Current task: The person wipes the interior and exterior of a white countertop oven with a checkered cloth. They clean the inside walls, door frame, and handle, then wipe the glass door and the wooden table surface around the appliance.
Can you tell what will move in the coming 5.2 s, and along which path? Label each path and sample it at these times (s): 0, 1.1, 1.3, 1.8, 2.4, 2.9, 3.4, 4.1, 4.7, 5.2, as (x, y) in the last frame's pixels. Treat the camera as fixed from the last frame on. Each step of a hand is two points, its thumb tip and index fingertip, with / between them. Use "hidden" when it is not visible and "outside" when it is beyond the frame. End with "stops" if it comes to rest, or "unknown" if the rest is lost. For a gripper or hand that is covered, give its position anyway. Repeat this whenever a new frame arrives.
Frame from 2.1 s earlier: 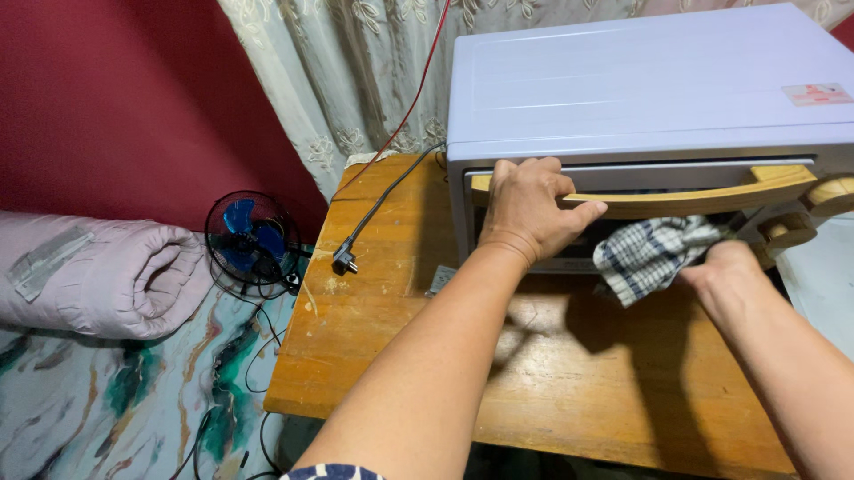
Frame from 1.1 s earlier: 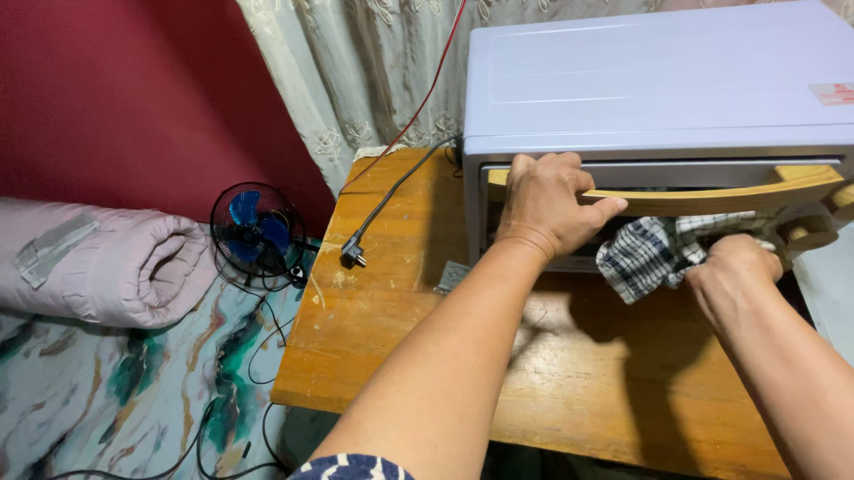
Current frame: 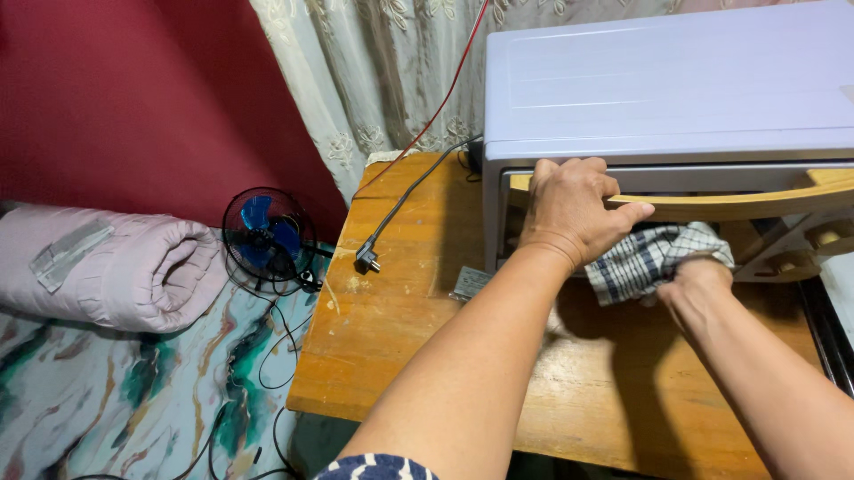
checkered cloth: (651, 260) (492, 259) (608, 281) (628, 278) (665, 281) (488, 251) (782, 261) (712, 245) (740, 243) (619, 253)
glass oven door with wooden handle: (660, 221) (663, 227) (661, 227) (666, 224) (657, 224) (661, 230) (671, 238) (682, 231) (661, 236) (679, 232)
left hand: (654, 210)/(617, 203) (651, 207)/(620, 202) (650, 210)/(620, 206) (652, 211)/(619, 207) (651, 211)/(621, 208) (657, 215)/(622, 218) (658, 223)/(624, 223) (658, 229)/(625, 219) (544, 186)/(528, 174) (533, 182)/(529, 183)
right hand: (680, 228)/(682, 218) (568, 210)/(543, 207) (649, 194)/(619, 186) (685, 200)/(646, 185) (688, 182)/(651, 168) (582, 191)/(557, 181) outside (774, 198)/(760, 186) (817, 182)/(795, 169) (659, 201)/(667, 195)

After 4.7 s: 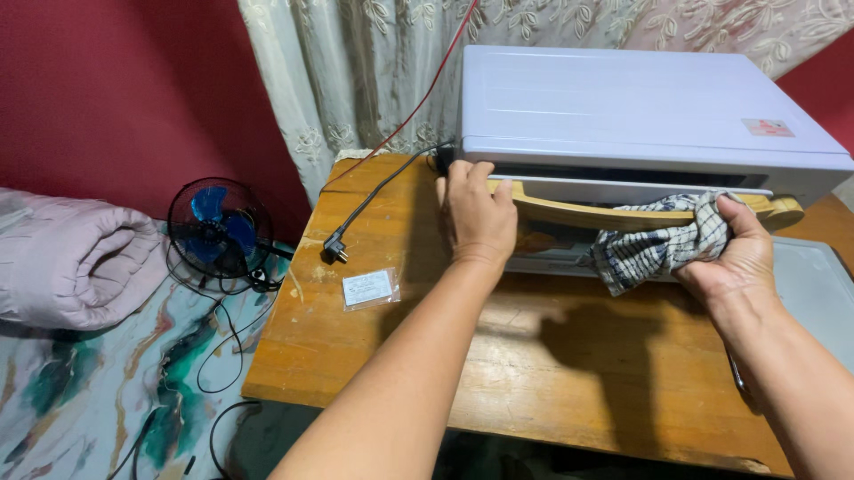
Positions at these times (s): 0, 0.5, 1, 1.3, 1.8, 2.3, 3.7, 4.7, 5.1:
checkered cloth: (660, 244) (567, 246) (527, 252) (684, 269) (726, 252) (497, 251) (747, 424) (678, 347) (682, 374)
glass oven door with wooden handle: (600, 229) (614, 227) (612, 234) (604, 235) (603, 230) (611, 242) (593, 325) (575, 344) (572, 345)
left hand: (506, 183)/(493, 171) (496, 180)/(493, 181) (498, 190)/(493, 188) (498, 188)/(495, 188) (494, 187)/(493, 188) (497, 192)/(498, 190) (473, 306)/(481, 318) (458, 352)/(464, 344) (456, 349)/(464, 344)
right hand: (715, 195)/(700, 185) (600, 201)/(606, 197) (556, 203)/(560, 201) (723, 205)/(721, 206) (755, 203)/(794, 206) (505, 200)/(494, 205) (755, 349)/(742, 357) (651, 294)/(662, 303) (678, 318)/(679, 322)

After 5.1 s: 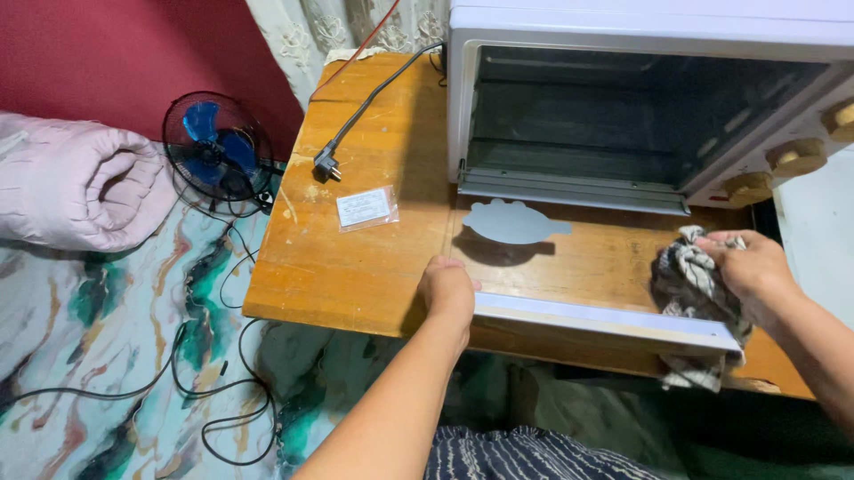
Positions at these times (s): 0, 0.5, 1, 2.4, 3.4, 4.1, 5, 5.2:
checkered cloth: (697, 296) (707, 330) (730, 267) (488, 245) (481, 253) (487, 224) (490, 220) (481, 255)
left hand: (455, 272)/(464, 266) (457, 266)/(465, 265) (457, 269)/(466, 267) (440, 232)/(413, 239) (464, 242)/(451, 249) (471, 210)/(458, 218) (477, 197)/(457, 212) (467, 235)/(450, 247)
right hand: (702, 237)/(702, 242) (721, 277)/(706, 292) (764, 194)/(730, 217) (709, 280)/(726, 299) (704, 289)/(700, 305) (709, 282)/(705, 301) stops

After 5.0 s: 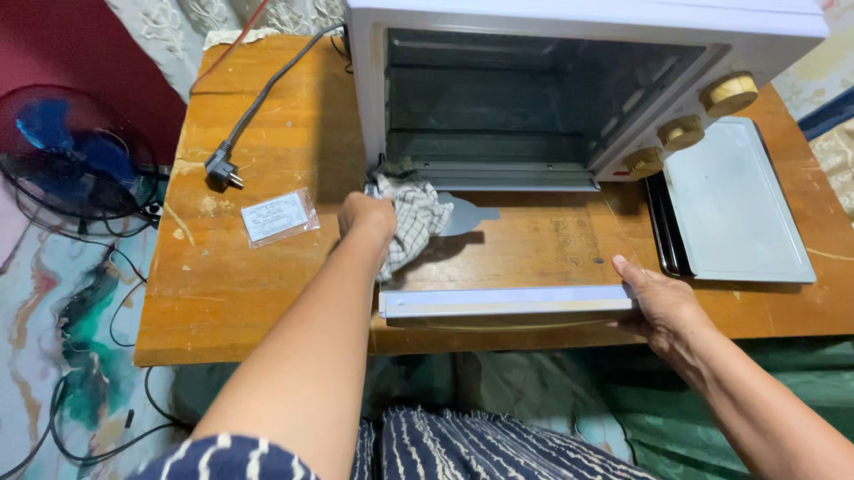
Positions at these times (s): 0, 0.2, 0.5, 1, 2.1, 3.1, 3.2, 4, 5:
checkered cloth: (411, 220) (405, 259) (402, 248) (428, 214) (459, 212) (388, 251) (432, 246) (419, 208) (442, 269)
left hand: (394, 197)/(375, 214) (387, 240)/(372, 254) (395, 222)/(371, 208) (498, 222)/(474, 181) (532, 224)/(506, 193) (443, 266)/(420, 236) (507, 274)/(478, 236) (488, 203)/(470, 182) (475, 278)/(472, 247)
right hand: (618, 261)/(617, 278) (615, 259)/(613, 275) (613, 258)/(615, 276) (609, 259)/(604, 280) (616, 257)/(606, 278) (645, 252)/(630, 272) (645, 254)/(633, 270) (646, 250)/(608, 270) (649, 249)/(621, 269)

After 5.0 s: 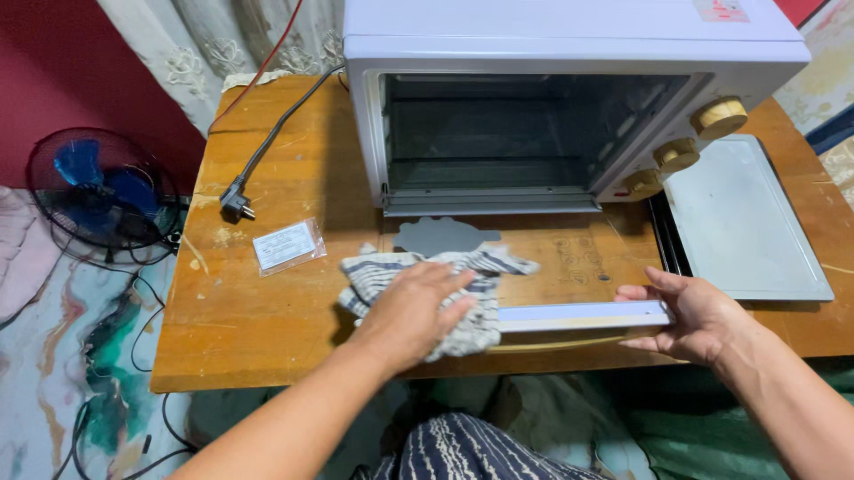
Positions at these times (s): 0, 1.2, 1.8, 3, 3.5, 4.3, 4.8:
checkered cloth: (440, 293) (466, 253) (463, 234) (428, 276) (456, 195) (345, 137) (409, 179)
glass oven door with wooden handle: (514, 273) (509, 273) (508, 276) (518, 259) (543, 214) (521, 154) (520, 152)
left hand: (472, 302)/(470, 272) (551, 258)/(535, 245) (514, 223)/(497, 214) (423, 334)/(458, 277) (452, 225)/(459, 180) (368, 135)/(339, 140) (403, 154)/(352, 168)
right hand: (654, 269)/(626, 289) (643, 267)/(628, 279) (639, 275)/(623, 289) (668, 251)/(645, 262) (695, 207)/(679, 205) (674, 98)/(668, 97) (669, 86)/(659, 90)

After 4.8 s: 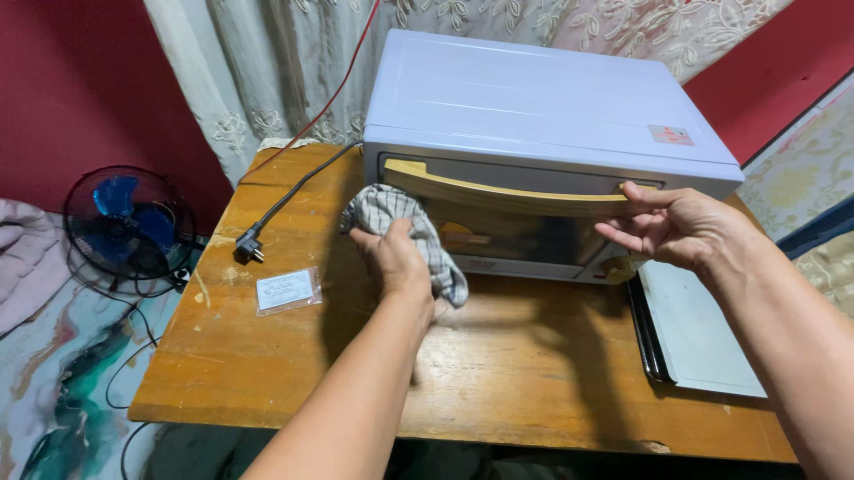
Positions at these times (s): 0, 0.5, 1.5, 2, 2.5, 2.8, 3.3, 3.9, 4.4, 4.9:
checkered cloth: (407, 236) (456, 230) (480, 279) (429, 299) (659, 227) (603, 196) (457, 195) (550, 199) (653, 249) (642, 229)
glass oven door with wooden handle: (507, 224) (503, 219) (488, 220) stops
left hand: (405, 215)/(361, 221) (462, 209)/(428, 202) (491, 289)/(503, 268) (443, 281)/(420, 256) (450, 168)/(458, 160) (381, 135)/(385, 110) (386, 148)/(386, 121) (377, 141)/(380, 118) (377, 145)/(381, 120) (418, 133)/(407, 128)
right hand: (627, 185)/(621, 187) (625, 182)/(622, 188) (630, 184)/(621, 193) (623, 196)/(609, 220) (651, 221)/(660, 181) (603, 207)/(602, 174) (473, 209)/(456, 166) (541, 221)/(544, 176) (669, 206)/(687, 187) (660, 196)/(663, 174)

